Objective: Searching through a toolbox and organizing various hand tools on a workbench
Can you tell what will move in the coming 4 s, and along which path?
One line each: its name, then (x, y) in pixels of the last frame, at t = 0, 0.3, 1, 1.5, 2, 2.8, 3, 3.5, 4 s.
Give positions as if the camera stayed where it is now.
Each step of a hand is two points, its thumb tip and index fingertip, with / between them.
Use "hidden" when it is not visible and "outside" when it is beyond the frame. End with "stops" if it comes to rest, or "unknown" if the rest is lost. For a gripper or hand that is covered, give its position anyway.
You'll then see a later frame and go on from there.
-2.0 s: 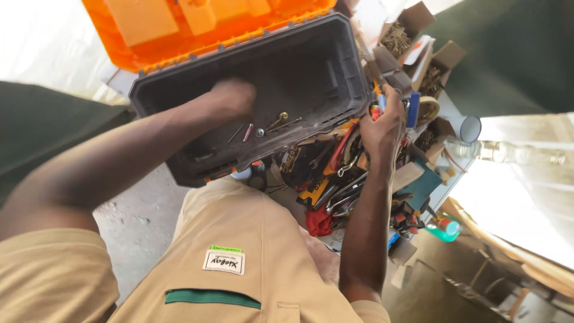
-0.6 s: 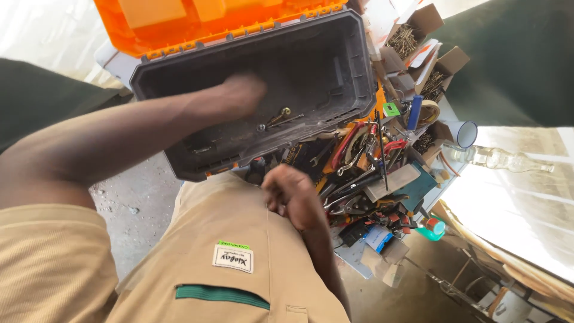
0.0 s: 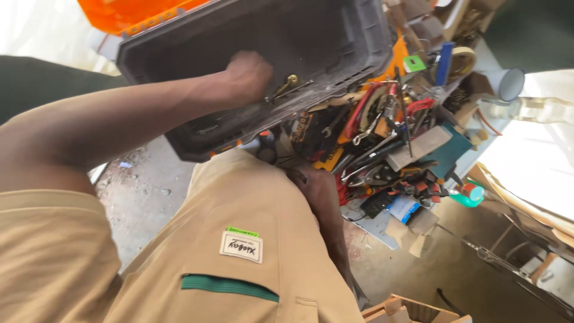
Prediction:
bunch of thin dark drill bits: hidden hidden hidden (307, 124) (318, 147) (334, 159) (332, 158) (335, 163) (335, 165)
left hand: (260, 88)/(252, 85) (262, 85)/(255, 84) (251, 87)/(251, 85) (332, 101)/(317, 79) (232, 107)/(231, 108) (233, 119)/(232, 119) (235, 118)/(234, 119) (232, 119)/(231, 120) (239, 124)/(238, 125)
right hand: (290, 174)/(300, 179) (293, 177)/(301, 187) (359, 102)/(360, 115) (321, 95)/(298, 102) (328, 118)/(314, 133) (344, 131)/(330, 143) (342, 132)/(327, 143) (347, 137)/(333, 146) (349, 139)/(334, 148)

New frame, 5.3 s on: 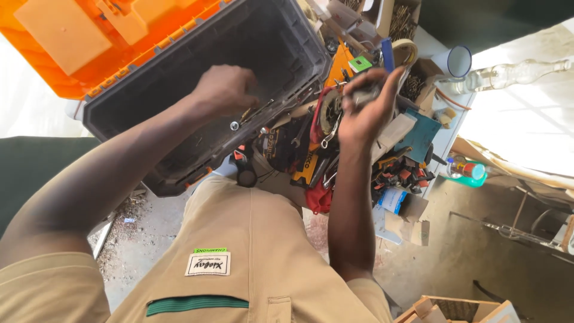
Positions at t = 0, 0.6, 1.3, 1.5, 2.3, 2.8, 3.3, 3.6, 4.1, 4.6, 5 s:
bunch of brass bolts and screws: (251, 111) (251, 111) (251, 111) (251, 111) (251, 111) (212, 96) (137, 66) (88, 102) (61, 106) stops
left hand: (256, 99)/(253, 87) (252, 105)/(259, 98) (254, 94)/(252, 92) (250, 93)/(249, 92) (233, 82)/(236, 93) (236, 113)/(228, 115) (161, 78)/(161, 84) (118, 101)/(121, 99) (86, 94)/(94, 92) (84, 93)/(92, 89) (89, 95)/(96, 90)
right hand: (395, 74)/(366, 76) (320, 22)/(329, 27) (332, 86)/(332, 87) (356, 115)/(350, 115) (364, 134)/(354, 136) (352, 131)/(342, 136) (211, 119)/(211, 111) (214, 123)/(217, 123) (197, 105)/(197, 103) (202, 122)/(213, 125) (195, 97)/(203, 104)

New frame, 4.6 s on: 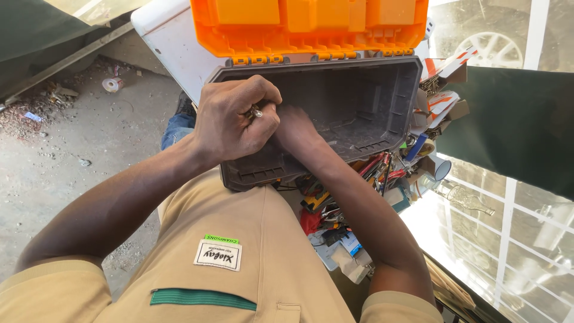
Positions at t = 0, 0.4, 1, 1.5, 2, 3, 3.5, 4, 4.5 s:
bunch of brass bolts and screws: (255, 112) (255, 111) (255, 112) (248, 101) (267, 103) (422, 200) (409, 115) hidden hidden
left hand: (267, 99)/(281, 104) (267, 101)/(281, 104) (274, 106)/(284, 105) (267, 100)/(279, 92) (285, 104)/(288, 101) (459, 247)/(443, 215) (302, 214)/(282, 205) (291, 178)/(280, 168) (290, 194)/(280, 178)
right hand: (268, 122)/(273, 128) (295, 112)/(293, 118) (297, 119)/(302, 112) (349, 118)/(349, 125) (438, 183)/(430, 187) (440, 188)/(427, 186) (401, 118)/(405, 111) (434, 195)/(428, 189) (328, 211)/(327, 211)

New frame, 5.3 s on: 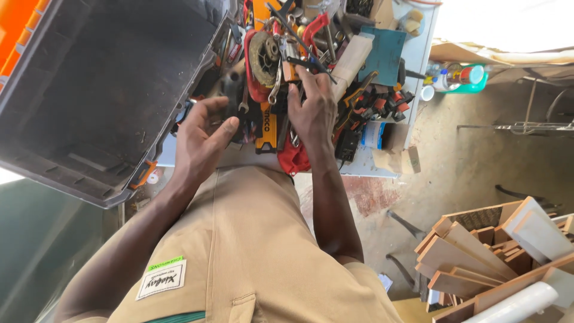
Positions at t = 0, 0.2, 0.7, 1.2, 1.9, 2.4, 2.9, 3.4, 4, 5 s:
translucent plastic case with orange label: (352, 65) (352, 65) (352, 65) (352, 65) (352, 65) (352, 70) (352, 70) (228, 102) (206, 111) (303, 120)
small black bit pack with label: (291, 68) (291, 68) (284, 65) (292, 74) (291, 115) (296, 131) stops
left hand: (236, 122)/(223, 102) (247, 125)/(242, 98) (237, 124)/(237, 118) (234, 120)/(235, 117) (291, 122)/(287, 106) (288, 123)/(290, 111) (288, 114)/(288, 113) (241, 101)/(242, 109) (224, 111)/(220, 112) (292, 150)/(287, 127)
right hand: (294, 89)/(298, 71) (293, 89)/(301, 61) (285, 75)/(288, 70) (286, 81)/(282, 86) (356, 107)/(356, 113) (343, 80)/(347, 98) (353, 90)/(350, 98) (293, 129)/(295, 130) (321, 121)/(336, 127) (294, 130)/(288, 117)

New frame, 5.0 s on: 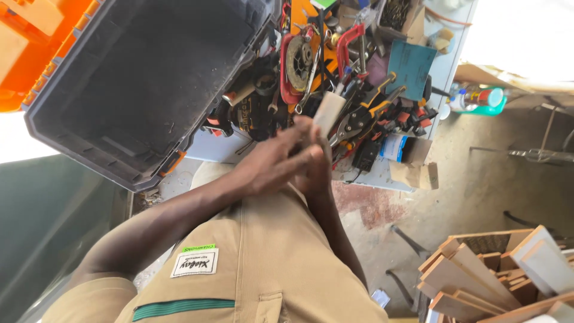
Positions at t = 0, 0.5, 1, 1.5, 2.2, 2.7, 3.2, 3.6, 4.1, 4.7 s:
translucent plastic case with orange label: (325, 121) (368, 94) (374, 103) (264, 124) (211, 79) (209, 77) (204, 82) stops
red C-clamp: (287, 70) (287, 70) (287, 70) (287, 70) (285, 72) (321, 65) (326, 76) (200, 58) (168, 48) (202, 26)
left hand: (318, 148)/(311, 126) (297, 168)/(292, 172) (304, 166)/(304, 164) (284, 128)/(291, 115) (204, 92)/(198, 77) (202, 90)/(203, 74) (221, 74)/(212, 45) (166, 52)/(171, 66) (154, 49)/(152, 48) (193, 56)/(212, 43)
right hand: (316, 130)/(310, 117) (346, 113)/(377, 102) (351, 121)/(377, 104) (288, 181)/(293, 135) (274, 106)/(295, 96) (324, 87)/(326, 97) (367, 99)/(353, 105) (251, 108)/(247, 115) (209, 139)/(213, 138) (315, 74)/(315, 74)

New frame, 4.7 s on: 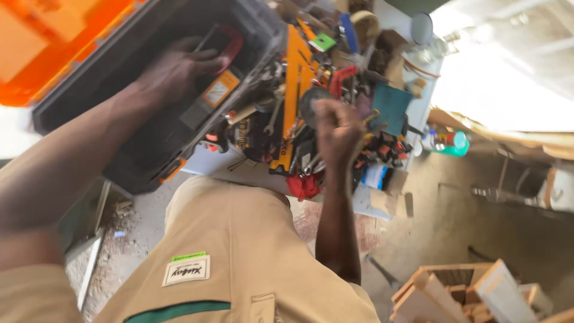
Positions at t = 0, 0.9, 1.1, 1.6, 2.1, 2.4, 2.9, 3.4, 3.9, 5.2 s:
red C-clamp: (343, 81) (380, 77) (329, 63) (153, 97) (162, 103) (162, 106) (137, 110) stops
round sanding disc pad: (315, 104) (315, 104) (315, 104) (315, 104) (315, 104) (315, 104) (347, 115) (235, 92) (168, 64) (307, 78)
left hand: (210, 74)/(229, 65) (190, 45)/(188, 31) (227, 65)/(225, 32) (166, 71)/(159, 88) (175, 107)/(168, 106) (168, 110)/(156, 106) (213, 97)/(205, 91) (236, 100)/(227, 87) (171, 66)/(173, 66) (275, 165)/(258, 173)
right hand: (322, 104)/(322, 104) (378, 78)/(385, 75) (334, 70)/(341, 66) (202, 114)/(209, 91) (206, 117)/(212, 98) (273, 115)/(292, 99) (357, 113)/(351, 109) (297, 124)/(294, 111) (290, 134)/(294, 126) (307, 127)/(306, 129)

